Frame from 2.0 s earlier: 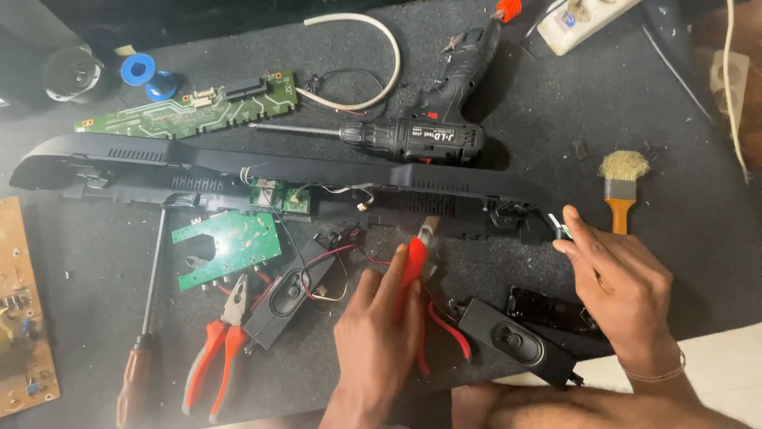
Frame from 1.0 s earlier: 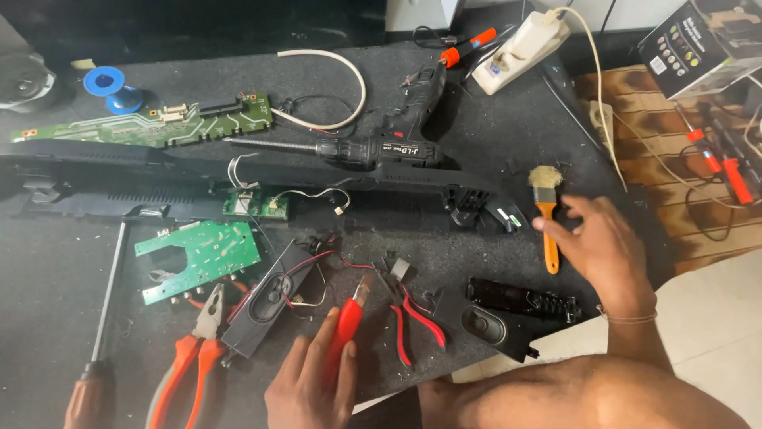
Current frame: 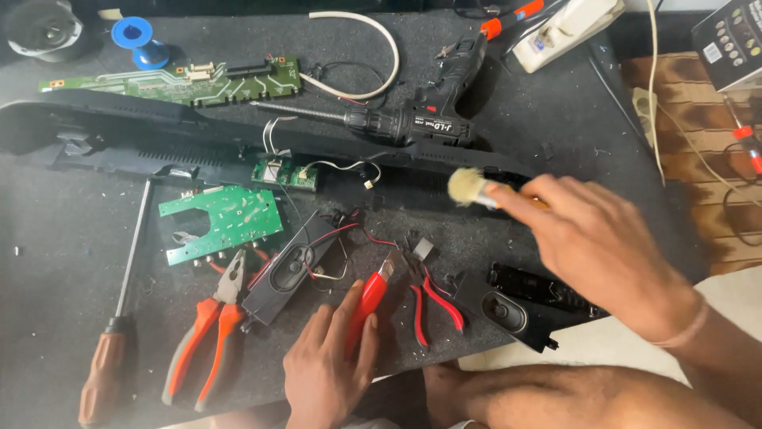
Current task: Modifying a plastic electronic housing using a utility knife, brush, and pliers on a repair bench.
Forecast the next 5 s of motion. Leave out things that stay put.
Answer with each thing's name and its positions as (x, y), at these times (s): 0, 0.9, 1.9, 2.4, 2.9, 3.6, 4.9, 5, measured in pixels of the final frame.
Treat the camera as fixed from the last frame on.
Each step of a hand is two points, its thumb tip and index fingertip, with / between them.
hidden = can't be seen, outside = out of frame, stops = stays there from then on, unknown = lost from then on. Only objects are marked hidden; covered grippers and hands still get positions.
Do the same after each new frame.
red utility knife: (371, 294) (498, 230) (527, 242) (520, 239) (514, 237) stops
paintbrush with orange handle: (510, 199) (589, 192) stops
left hand: (369, 316)/(358, 282) (506, 316)/(478, 245) (430, 257)/(425, 227) (431, 258)/(421, 217) (430, 256)/(422, 212) stops
right hand: (545, 213)/(491, 190) (504, 307)/(484, 247) (542, 264)/(535, 234) (523, 254)/(521, 219) (521, 248)/(515, 218) (522, 244)/(517, 216) (519, 244)/(517, 216) (516, 249)/(513, 220)

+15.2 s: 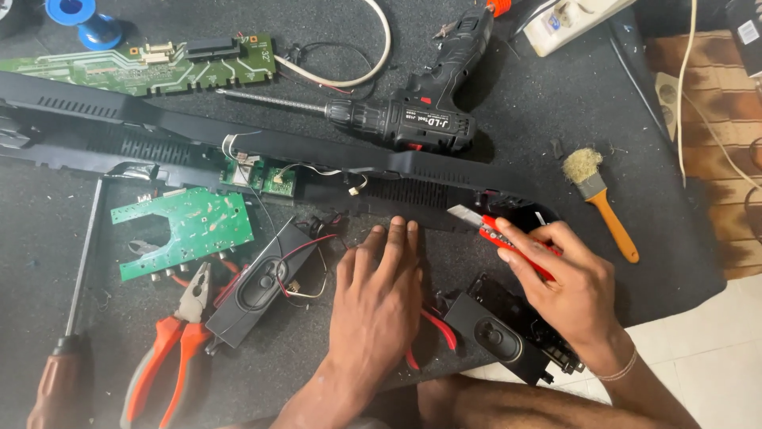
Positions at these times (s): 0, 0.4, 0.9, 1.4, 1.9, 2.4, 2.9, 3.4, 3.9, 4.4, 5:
red utility knife: (500, 241) (499, 246) (498, 248) (500, 253) (515, 255) (514, 254) (510, 261) (510, 253) (514, 252) (521, 248) (512, 257)
right hand: (506, 249)/(503, 222) (503, 254)/(501, 225) (501, 263)/(499, 227) (502, 267)/(502, 232) (516, 269)/(520, 235) (513, 262)/(513, 236) (510, 271)/(512, 239) (511, 265)/(515, 233) (516, 263)/(517, 231) (523, 257)/(524, 227) (513, 266)/(513, 236)

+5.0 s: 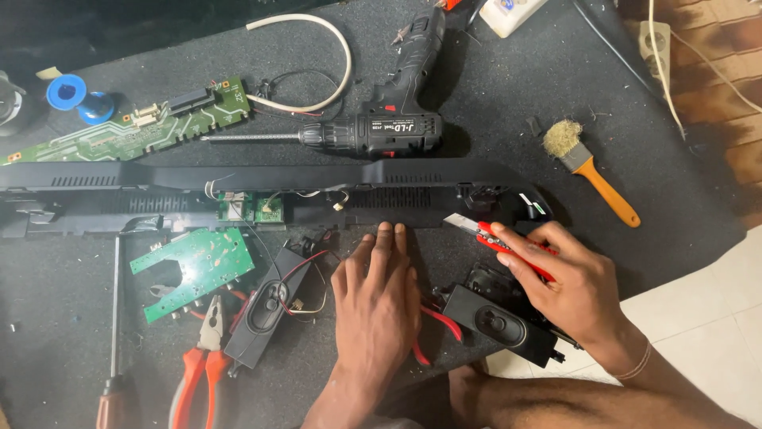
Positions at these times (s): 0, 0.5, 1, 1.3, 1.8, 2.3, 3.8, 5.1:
red utility knife: (499, 245) (506, 240) (505, 236) (502, 240) (503, 238) (499, 238) (492, 237) (487, 231)
right hand: (503, 254)/(495, 225) (510, 249)/(504, 220) (510, 244)/(505, 215) (508, 250)/(502, 219) (508, 247)/(503, 217) (503, 246)/(499, 217) (498, 248)/(491, 218) (492, 243)/(485, 212)

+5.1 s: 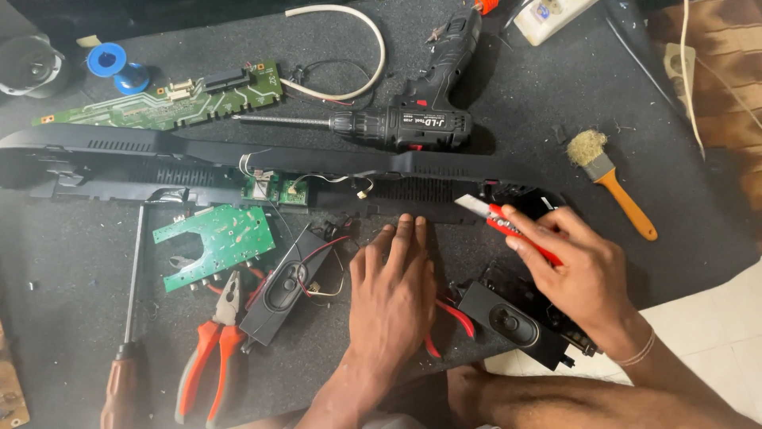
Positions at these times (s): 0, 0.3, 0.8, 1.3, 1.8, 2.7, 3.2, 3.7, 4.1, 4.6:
red utility knife: (508, 229) (505, 229) (517, 232) (513, 237) (567, 223) (442, 248) (420, 241) (426, 227) (432, 233) (433, 233)
left hand: (426, 265)/(420, 221) (427, 264)/(421, 220) (426, 264)/(420, 220) (424, 264)/(420, 220) (420, 264)/(414, 221) (453, 297)/(447, 249) (402, 252)/(416, 225) (424, 249)/(416, 212) (431, 255)/(420, 219) (431, 254)/(422, 218)
right hand: (513, 241)/(508, 210) (510, 241)/(504, 208) (522, 243)/(517, 211) (516, 249)/(508, 214) (561, 245)/(571, 194) (479, 369)/(454, 277) (532, 209)/(541, 159) (538, 208)/(536, 166) stops

